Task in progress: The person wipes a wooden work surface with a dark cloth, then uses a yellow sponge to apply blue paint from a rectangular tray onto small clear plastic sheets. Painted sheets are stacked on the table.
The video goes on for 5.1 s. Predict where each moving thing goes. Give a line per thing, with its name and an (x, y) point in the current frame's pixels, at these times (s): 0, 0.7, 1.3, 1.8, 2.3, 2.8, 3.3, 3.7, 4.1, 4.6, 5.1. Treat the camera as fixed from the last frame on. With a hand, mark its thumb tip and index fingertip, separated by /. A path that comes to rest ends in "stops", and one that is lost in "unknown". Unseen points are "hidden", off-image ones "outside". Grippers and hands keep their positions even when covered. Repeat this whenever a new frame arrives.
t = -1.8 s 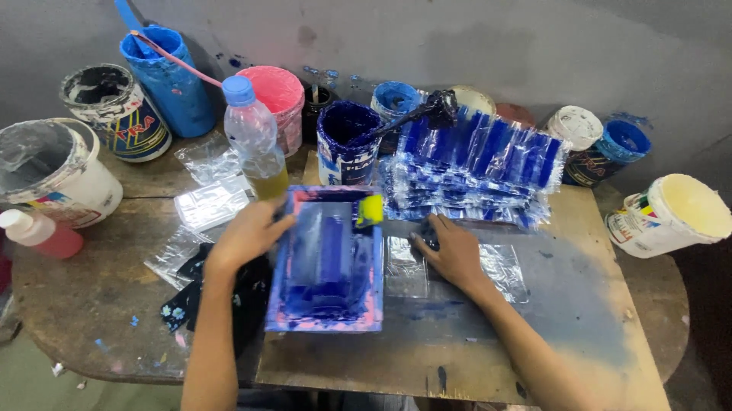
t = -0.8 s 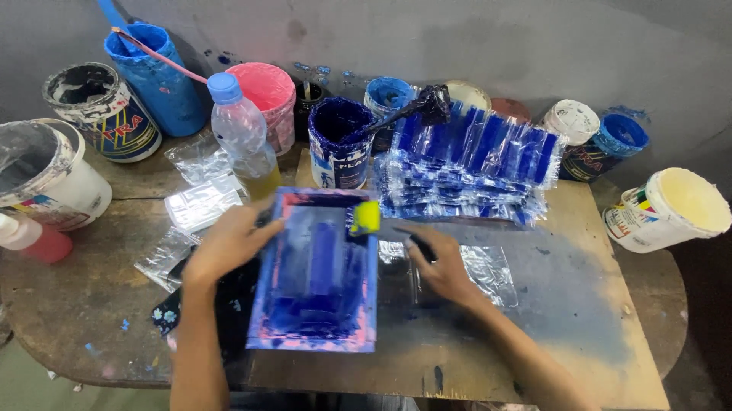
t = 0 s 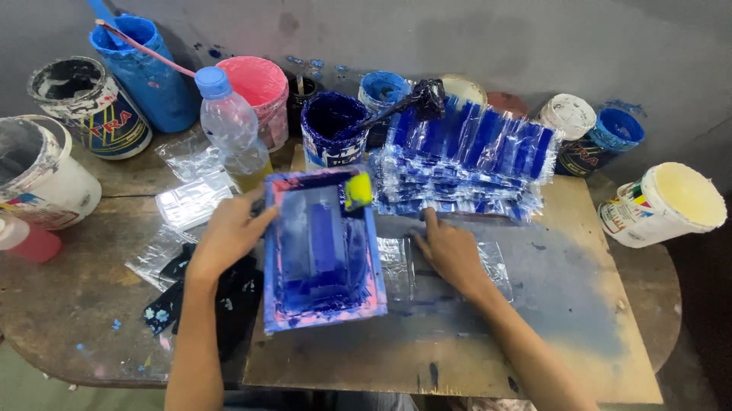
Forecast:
blue rectangular screen-printing frame: (324, 249) (315, 252) (379, 270) stops
yellow sponge squeegee: (358, 191) (358, 191) (358, 191) (358, 191) (358, 191) (410, 227) (392, 215) (376, 221) (371, 246) (373, 295) (387, 288)
clear plastic sheet: (439, 269) (438, 268) (485, 270) stops
left hand: (295, 211)/(280, 208) (274, 207)/(274, 203) (346, 225)/(329, 241) (346, 230)/(327, 202) (348, 230)/(329, 204) (343, 219)/(324, 197) (341, 220)/(340, 200) (342, 223)/(342, 203) stops
right hand: (416, 235)/(427, 216) (442, 230)/(432, 216) (437, 215)/(419, 200) (435, 212)/(422, 204) (430, 214)/(422, 209) (414, 226)/(423, 206) (407, 219)/(401, 205) (394, 224)/(392, 219) (393, 249)/(386, 246) (402, 296)/(389, 292) (402, 299)/(402, 285)

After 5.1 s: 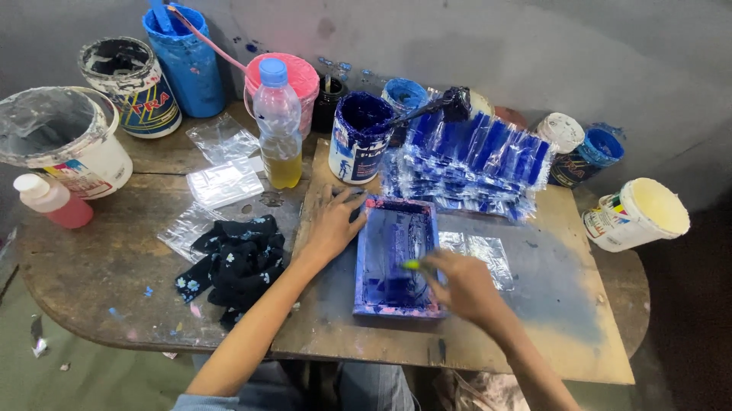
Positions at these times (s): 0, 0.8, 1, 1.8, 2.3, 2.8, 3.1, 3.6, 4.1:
blue rectangular screen-printing frame: (398, 256) (397, 257) (396, 257) (403, 256) (406, 255) (399, 255) (400, 254) (401, 252) (384, 236)
yellow sponge squeegee: (412, 265) (402, 240) (402, 264) (448, 218) (466, 214) (478, 190) stops
clear plastic sheet: (482, 253) (482, 253) (482, 253) (482, 253) (482, 253) (482, 253) (482, 253) (498, 258) (497, 258)
left hand: (367, 210)/(368, 196) (367, 210)/(368, 195) (365, 211)/(367, 196) (370, 197)/(359, 182) (384, 213)/(347, 232) (373, 219)/(353, 235) (373, 217)/(357, 226) (373, 215)/(360, 215) (362, 203)/(338, 214)
right hand: (419, 279)/(419, 267) (414, 248)/(410, 249) (417, 276)/(413, 276) (437, 216)/(441, 205) (450, 205)/(447, 203) (442, 226)/(452, 212) (441, 227)/(451, 210) (450, 221)/(449, 213) (440, 219)/(446, 214)

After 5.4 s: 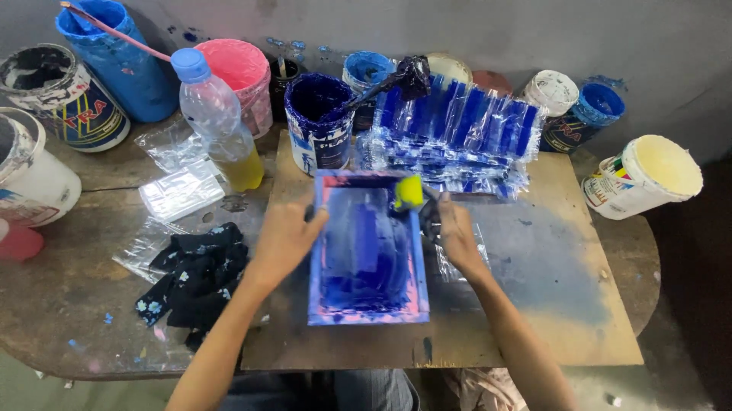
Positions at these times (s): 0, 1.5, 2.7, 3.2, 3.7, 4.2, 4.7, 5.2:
blue rectangular screen-printing frame: (368, 248) (395, 260) (396, 265) (389, 264) (387, 261) (390, 263) (394, 266) (394, 260)
yellow sponge squeegee: (408, 192) (423, 217) (393, 235) (388, 270) (386, 301) (407, 335) (426, 229) (425, 219)
clear plastic sheet: (455, 251) (455, 251) (455, 251) (455, 251) (455, 251) (455, 251) (455, 251) (327, 257)
left hand: (332, 209)/(322, 215) (365, 231)/(342, 214) (390, 342)/(360, 271) (388, 340)/(358, 272) (386, 340)/(357, 273) (386, 346)/(357, 275) (306, 243)/(301, 225) (311, 244)/(311, 232)
right hand: (443, 191)/(411, 218) (426, 199)/(431, 195) (399, 216)/(401, 216) (399, 248)/(395, 249) (397, 278)/(394, 280) (417, 319)/(414, 312) (430, 222)/(435, 205) (434, 218)/(435, 196)

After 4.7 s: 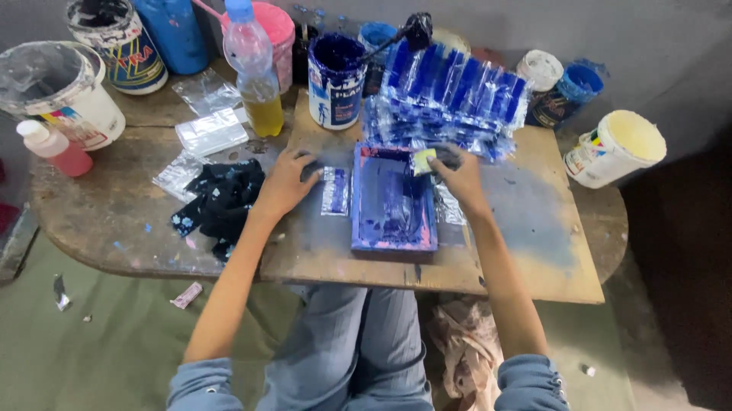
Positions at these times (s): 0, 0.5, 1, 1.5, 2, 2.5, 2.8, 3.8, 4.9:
blue rectangular screen-printing frame: (393, 199) (393, 196) (392, 196) (393, 196) (395, 197) (396, 196) (397, 195) (398, 194) (440, 163)
clear plastic sheet: (335, 192) (336, 186) (334, 184) (334, 178) (337, 176) (337, 172) (337, 171) (338, 165) (337, 149)
left hand: (321, 170)/(317, 157) (326, 168)/(326, 162) (327, 164)/(327, 159) (331, 164)/(323, 145) (327, 164)/(323, 141) (325, 167)/(323, 144) (325, 166)/(323, 144) (324, 165)/(322, 143) (307, 154)/(306, 141)
right hand: (427, 160)/(432, 147) (430, 160)/(433, 143) (422, 181)/(426, 146) (422, 182)/(425, 152) (424, 184)/(426, 152) (425, 184)/(429, 152) (425, 181)/(429, 149) (427, 181)/(431, 151) (471, 154)/(479, 119)

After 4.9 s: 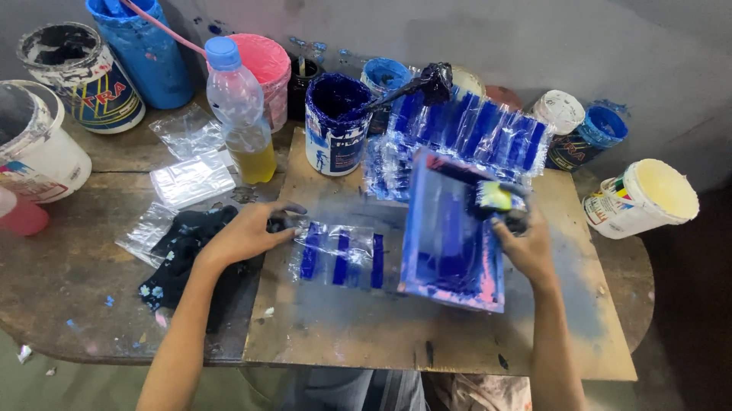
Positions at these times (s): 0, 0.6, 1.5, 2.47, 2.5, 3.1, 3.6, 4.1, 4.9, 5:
blue rectangular screen-printing frame: (455, 231) (419, 258) (408, 264) stops
yellow sponge squeegee: (494, 196) (494, 196) (494, 196) (437, 218) (437, 217) (422, 209) (419, 214) (418, 221) (417, 243) (416, 247)
left hand: (303, 228)/(301, 207) (292, 222)/(291, 223) (296, 204)/(296, 202) (375, 274)/(374, 199) (377, 275)/(374, 198) (373, 283)/(370, 206) stops
right hand: (491, 222)/(501, 182) (452, 241)/(456, 204) (440, 251)/(447, 219) (433, 226)/(443, 202) (432, 226)/(442, 202) (434, 212)/(426, 207) (433, 224)/(431, 219) (434, 232)/(425, 225) (437, 258)/(424, 246) (436, 262)/(423, 250)

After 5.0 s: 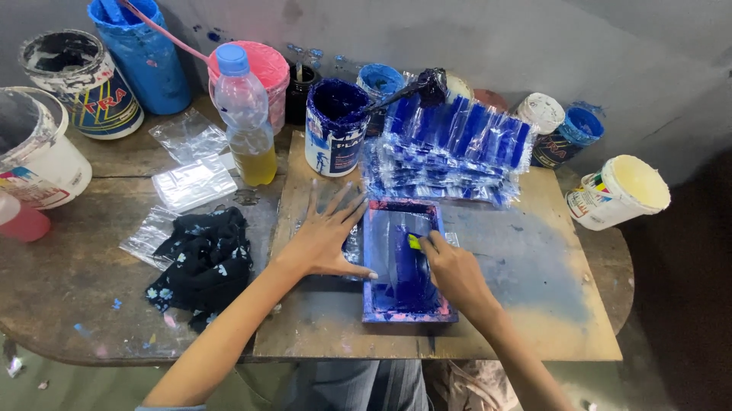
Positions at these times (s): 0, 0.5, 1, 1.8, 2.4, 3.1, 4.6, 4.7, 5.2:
yellow sponge squeegee: (414, 242) (414, 261) (408, 277) (408, 263) (421, 210) (419, 210) (413, 267) (418, 239) (407, 208)
right hand: (434, 256)/(421, 245) (438, 281)/(422, 264) (418, 296)/(416, 276) (416, 271)/(416, 264) (431, 210)/(428, 206) (426, 213)/(427, 211) (420, 262)/(409, 262) (428, 241)/(419, 233) (413, 205)/(409, 203)

